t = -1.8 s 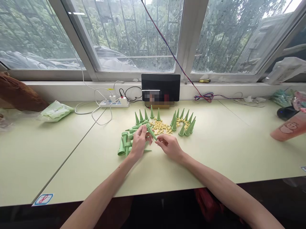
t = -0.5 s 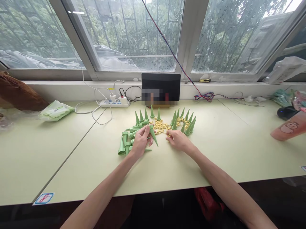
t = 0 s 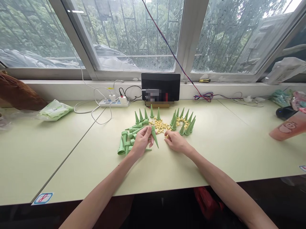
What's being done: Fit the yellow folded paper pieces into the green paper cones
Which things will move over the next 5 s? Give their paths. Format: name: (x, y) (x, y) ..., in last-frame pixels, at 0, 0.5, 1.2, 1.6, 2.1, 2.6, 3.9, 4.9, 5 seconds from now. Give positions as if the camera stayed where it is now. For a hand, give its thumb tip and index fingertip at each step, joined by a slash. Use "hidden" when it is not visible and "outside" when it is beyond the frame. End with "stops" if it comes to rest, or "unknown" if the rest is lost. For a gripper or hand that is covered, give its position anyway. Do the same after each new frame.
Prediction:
left hand: (152, 126)/(156, 130) (155, 129)/(158, 127) (158, 131)/(157, 131) (158, 131)/(157, 131) (158, 131)/(156, 131) (159, 132)/(156, 131) (160, 133)/(157, 132) (158, 132)/(156, 132) (158, 131)/(156, 132)
right hand: (166, 139)/(165, 138) (166, 140)/(165, 139) (163, 133)/(165, 134) stops

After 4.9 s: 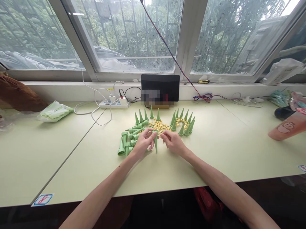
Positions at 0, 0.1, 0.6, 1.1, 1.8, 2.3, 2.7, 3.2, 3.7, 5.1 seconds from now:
left hand: (158, 132)/(156, 133) (158, 131)/(156, 132) (159, 134)/(158, 132) (159, 133)/(157, 133) (158, 133)/(156, 133) (159, 134)/(158, 134) (159, 133)/(158, 133) (162, 137)/(160, 135) (157, 131)/(155, 134) (159, 134)/(158, 134)
right hand: (161, 134)/(164, 141) (161, 135)/(162, 139) (161, 135)/(163, 142) (161, 134)/(164, 142) (160, 137)/(161, 138) (161, 135)/(163, 140) (162, 133)/(165, 140) (162, 135)/(166, 142) (160, 138)/(158, 135) (159, 138)/(161, 145)

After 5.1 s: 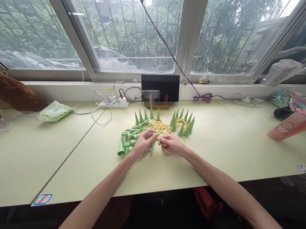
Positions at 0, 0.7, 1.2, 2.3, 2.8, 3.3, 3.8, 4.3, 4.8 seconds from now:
right hand: (159, 138)/(161, 145) (160, 135)/(159, 136) (160, 137)/(160, 139) (161, 135)/(164, 143) (159, 137)/(159, 137) (160, 138)/(158, 141) (159, 140)/(161, 146) (158, 138)/(160, 147) (158, 138)/(159, 139)

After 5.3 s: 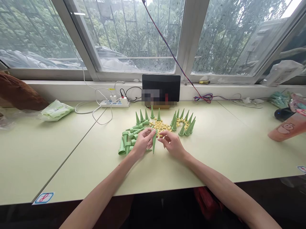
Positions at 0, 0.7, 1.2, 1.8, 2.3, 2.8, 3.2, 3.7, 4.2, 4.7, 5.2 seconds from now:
left hand: (157, 130)/(156, 132) (158, 132)/(157, 131) (159, 134)/(159, 132) (161, 136)/(159, 134) (162, 136)/(160, 134) (158, 131)/(154, 133) (158, 131)/(155, 135) (159, 133)/(156, 134) (159, 134)/(158, 134) (159, 133)/(158, 133) (157, 130)/(155, 134)
right hand: (159, 139)/(160, 137) (160, 138)/(160, 137) (161, 135)/(162, 140) (162, 133)/(167, 141) (162, 133)/(165, 141) (160, 137)/(158, 135) (160, 138)/(158, 138) (160, 139)/(160, 142) (159, 138)/(161, 145) (159, 135)/(161, 143) (159, 137)/(160, 138)

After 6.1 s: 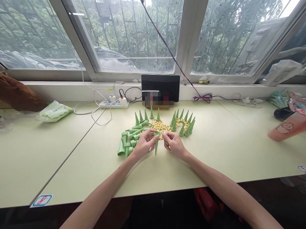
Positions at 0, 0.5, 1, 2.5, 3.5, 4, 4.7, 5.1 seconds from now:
right hand: (162, 133)/(166, 141) (161, 135)/(166, 142) (160, 137)/(159, 139) (159, 138)/(161, 144) (159, 137)/(160, 142) (161, 134)/(162, 142) (161, 134)/(163, 142) (160, 138)/(159, 142)

